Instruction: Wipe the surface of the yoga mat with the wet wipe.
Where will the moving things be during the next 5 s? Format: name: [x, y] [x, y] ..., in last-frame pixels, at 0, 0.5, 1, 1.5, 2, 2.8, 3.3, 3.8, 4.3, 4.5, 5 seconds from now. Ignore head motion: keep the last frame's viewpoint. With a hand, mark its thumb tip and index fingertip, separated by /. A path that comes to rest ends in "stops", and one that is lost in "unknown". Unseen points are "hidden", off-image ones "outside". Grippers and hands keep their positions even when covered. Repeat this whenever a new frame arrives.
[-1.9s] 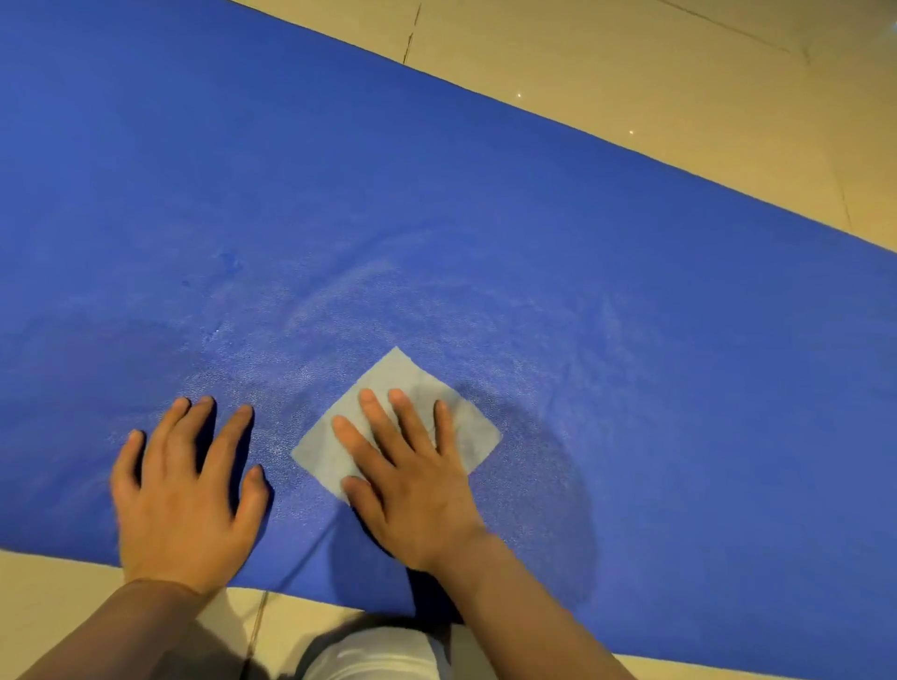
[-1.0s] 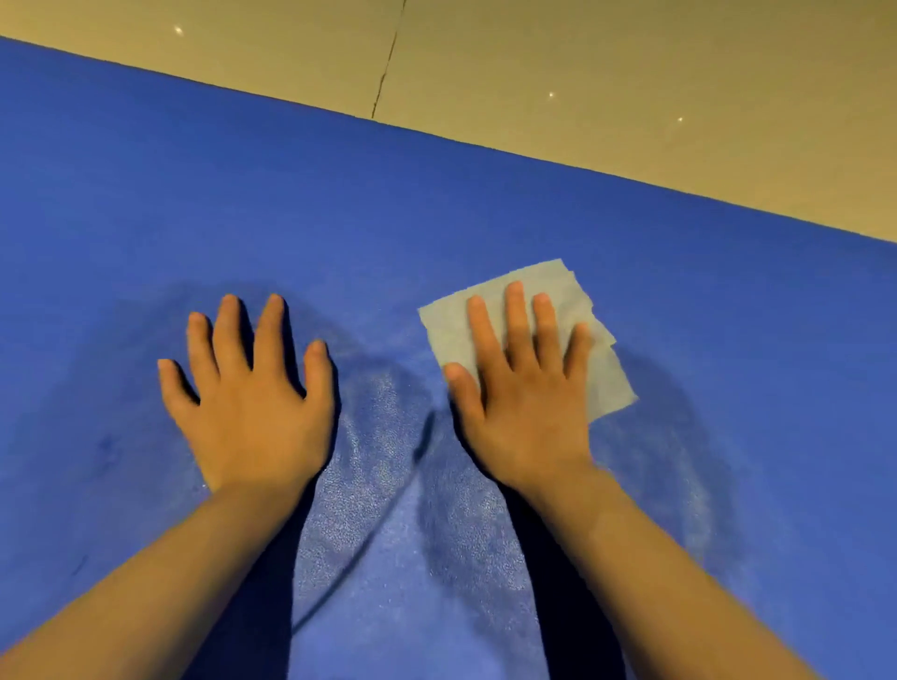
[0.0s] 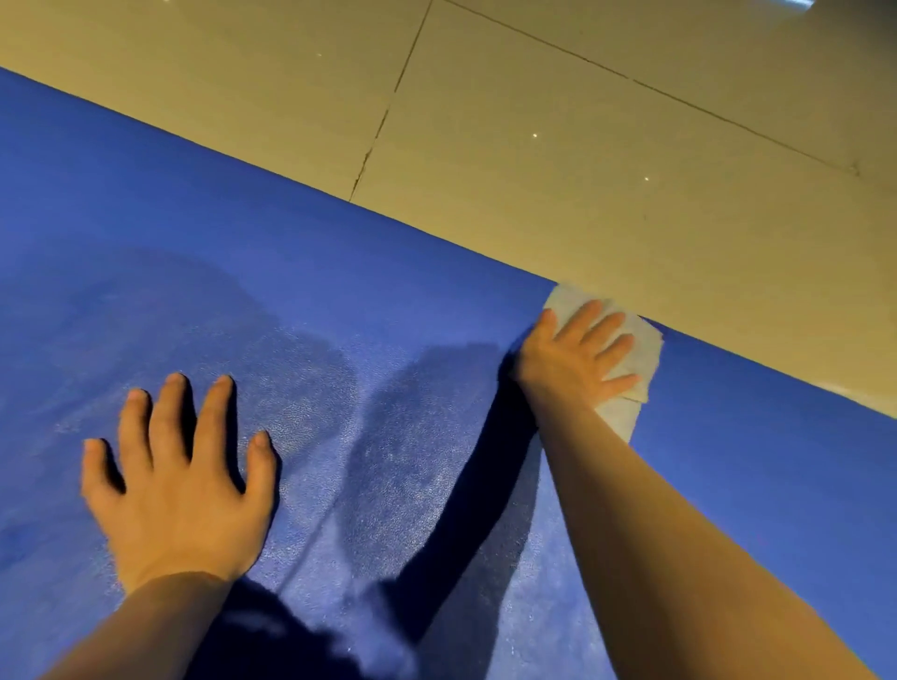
white wet wipe: [600, 358] [551, 375] [534, 439] [677, 543] [416, 294] [602, 354] [522, 398] [535, 455] [557, 514] [725, 627] [314, 531]
left hand: [250, 440]/[214, 391] [256, 435]/[215, 387] [255, 436]/[217, 384] [254, 435]/[213, 386] [256, 430]/[216, 384] [252, 431]/[213, 385] [257, 432]/[222, 384] [256, 428]/[225, 388] [151, 668]/[146, 570] outside/[112, 627] outside/[108, 626]
right hand: [551, 318]/[598, 307] [495, 371]/[517, 323] [473, 413]/[520, 390] [613, 519]/[650, 474] [360, 308]/[376, 251] [552, 346]/[605, 331] [477, 416]/[515, 372] [488, 459]/[531, 423] [518, 546]/[529, 491] [671, 608]/[719, 573] [257, 587]/[301, 505]

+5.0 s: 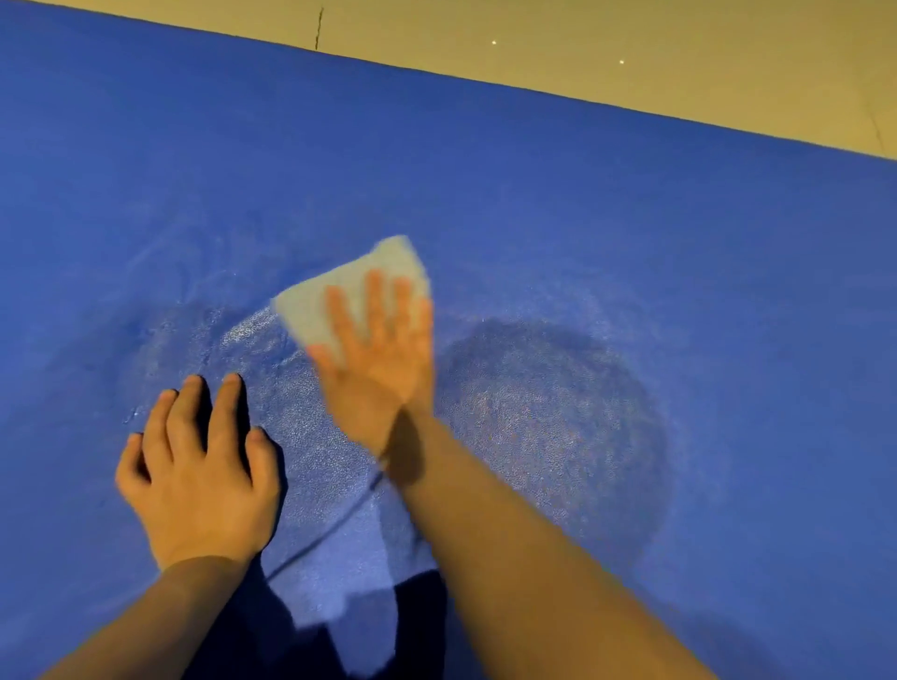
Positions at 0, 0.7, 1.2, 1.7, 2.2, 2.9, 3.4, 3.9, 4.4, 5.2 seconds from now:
white wet wipe: [357, 308] [686, 452] [375, 439] [666, 505] [301, 533] [360, 565] [604, 594] [469, 584] [725, 460] [521, 559]
left hand: [249, 430]/[224, 386] [250, 430]/[225, 383] [246, 429]/[221, 383] [248, 430]/[225, 380] [148, 585]/[136, 540] [163, 568]/[142, 514] [163, 570]/[139, 514] [158, 572]/[135, 513] [168, 564]/[135, 516] [172, 566]/[142, 518]
right hand: [325, 345]/[342, 298] [614, 439]/[665, 436] [348, 484]/[360, 423] [609, 512]/[623, 462] [231, 600]/[244, 528] [295, 631]/[298, 549] [558, 658]/[541, 571] [389, 612]/[407, 531] [676, 441]/[698, 407] [456, 578]/[476, 501]

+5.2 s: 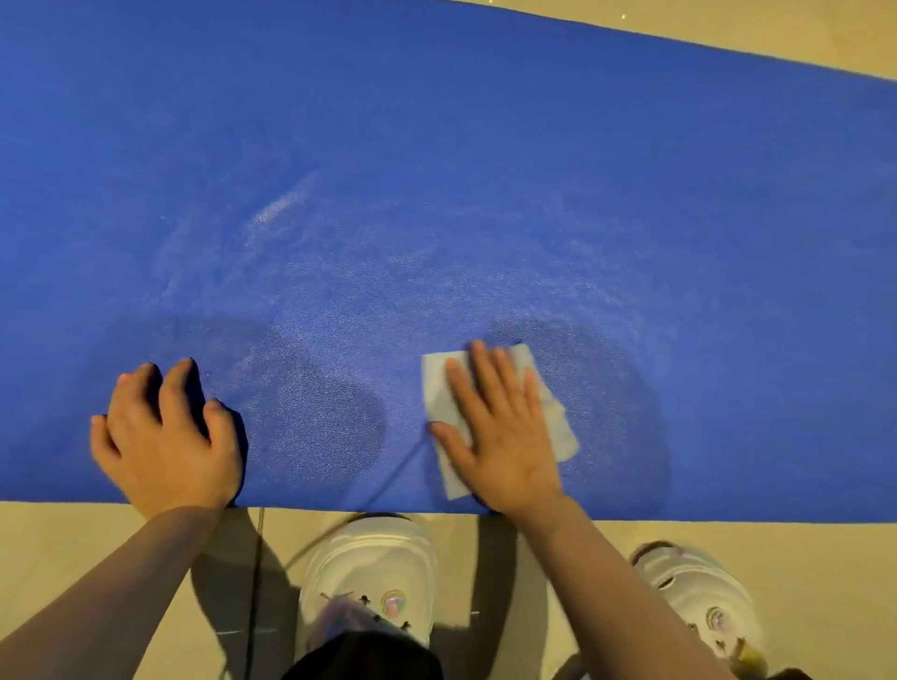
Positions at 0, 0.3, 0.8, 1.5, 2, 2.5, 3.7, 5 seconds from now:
white wet wipe: [496, 415] [613, 437] [624, 462] [624, 462] [624, 462] [614, 451] [536, 354] [798, 400]
blue yoga mat: [364, 238] [364, 238] [364, 238] [364, 238] [364, 238] [364, 238] [251, 170] [488, 238]
left hand: [206, 399]/[179, 369] [206, 401]/[182, 374] [288, 488]/[294, 440] unknown
right hand: [439, 419]/[456, 365] [562, 423]/[576, 367] [798, 495]/[777, 407] unknown

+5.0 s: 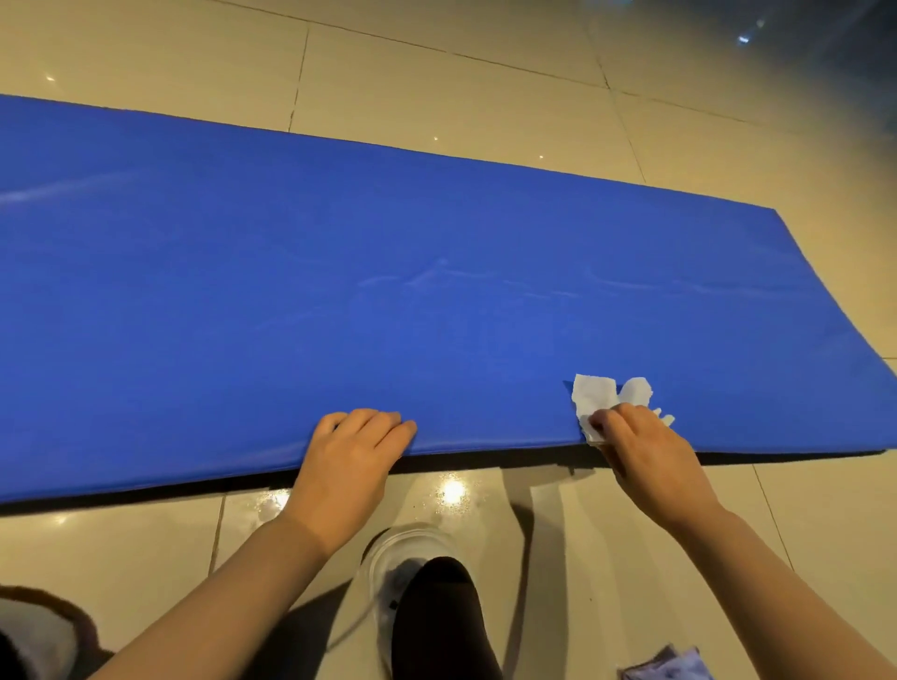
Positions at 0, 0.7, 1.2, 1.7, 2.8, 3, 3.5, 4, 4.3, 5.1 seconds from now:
white wet wipe: [617, 407] [446, 393] [427, 422] [428, 411] [424, 419] [425, 423] [416, 426] [449, 401] [397, 395] [408, 417]
blue yoga mat: [399, 294] [365, 307] stops
left hand: [366, 472]/[405, 431] [304, 465]/[284, 414] [313, 461]/[296, 424] [402, 439]/[409, 398] [355, 484]/[342, 447] [343, 481]/[341, 434] [304, 441]/[299, 406] [291, 412]/[272, 386] [277, 405]/[266, 384] [276, 414]/[260, 383]
right hand: [609, 474]/[597, 435] [436, 424]/[426, 403] [450, 453]/[455, 460] [471, 496]/[447, 464] [443, 465]/[438, 468] [449, 474]/[446, 472] [448, 436]/[450, 408] [423, 403]/[426, 373] [363, 396]/[381, 364] [372, 425]/[386, 387]

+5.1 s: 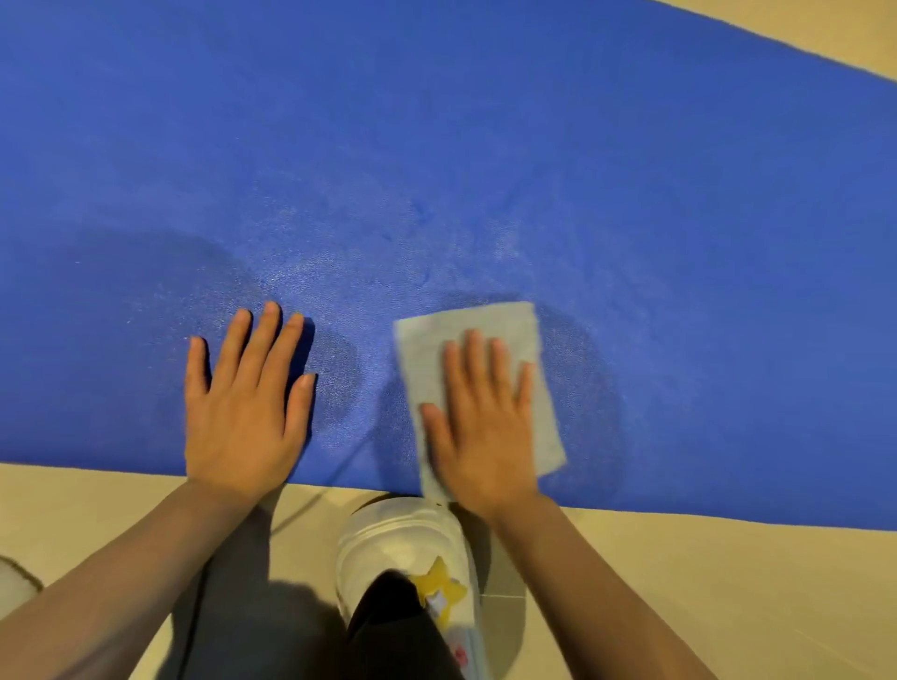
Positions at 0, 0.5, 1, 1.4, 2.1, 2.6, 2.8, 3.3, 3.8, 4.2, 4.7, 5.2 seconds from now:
white wet wipe: [478, 397] [644, 291] [430, 191] [644, 241] [602, 119] [612, 57] [639, 60] outside [629, 34] outside [678, 120] [470, 159]
left hand: [302, 367]/[284, 316] [285, 285]/[253, 241] [302, 254]/[268, 223] [306, 254]/[273, 219] [326, 106]/[296, 73] [328, 115]/[296, 84] [326, 113]/[293, 83] [336, 112]/[294, 87] [334, 113]/[296, 85] [332, 110]/[295, 85] [340, 104]/[304, 87] [366, 292]/[343, 256]
right hand: [429, 399]/[452, 345] [616, 264]/[659, 248] [389, 197]/[399, 152] [617, 216]/[658, 203] [570, 86]/[621, 80] [582, 44]/[606, 18] [624, 33]/[662, 27] outside outside outside [650, 93]/[685, 86] [429, 164]/[435, 133]

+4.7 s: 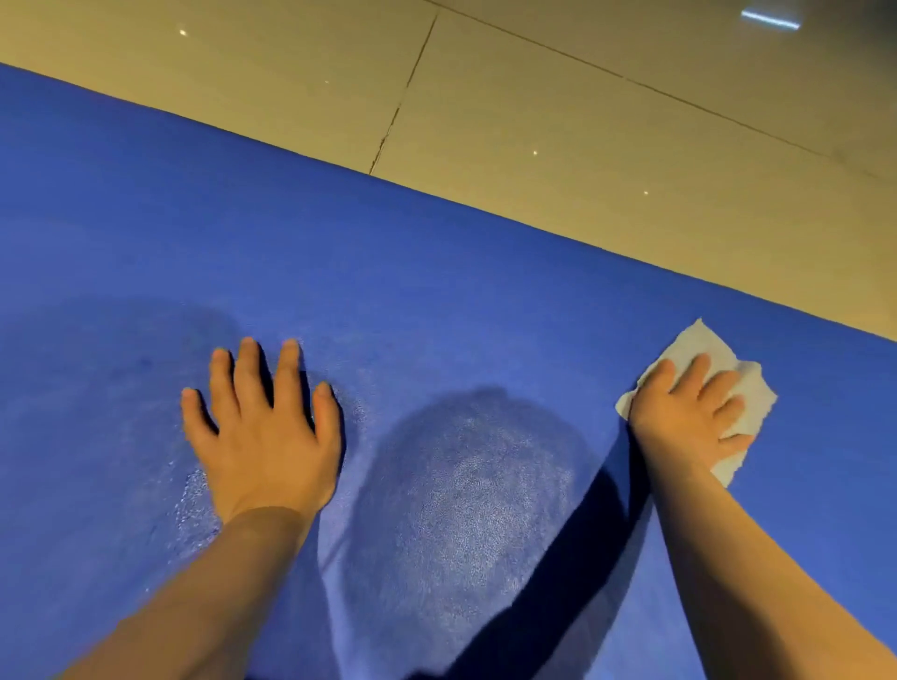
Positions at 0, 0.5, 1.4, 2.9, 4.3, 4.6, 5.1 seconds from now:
white wet wipe: [699, 404] [463, 446] [668, 622] outside outside outside outside
left hand: [316, 390]/[282, 354] outside/[286, 594] [292, 667]/[278, 593] stops
right hand: [664, 367]/[700, 356] [414, 456]/[426, 405] [620, 589]/[658, 537] outside outside outside/[422, 672] outside

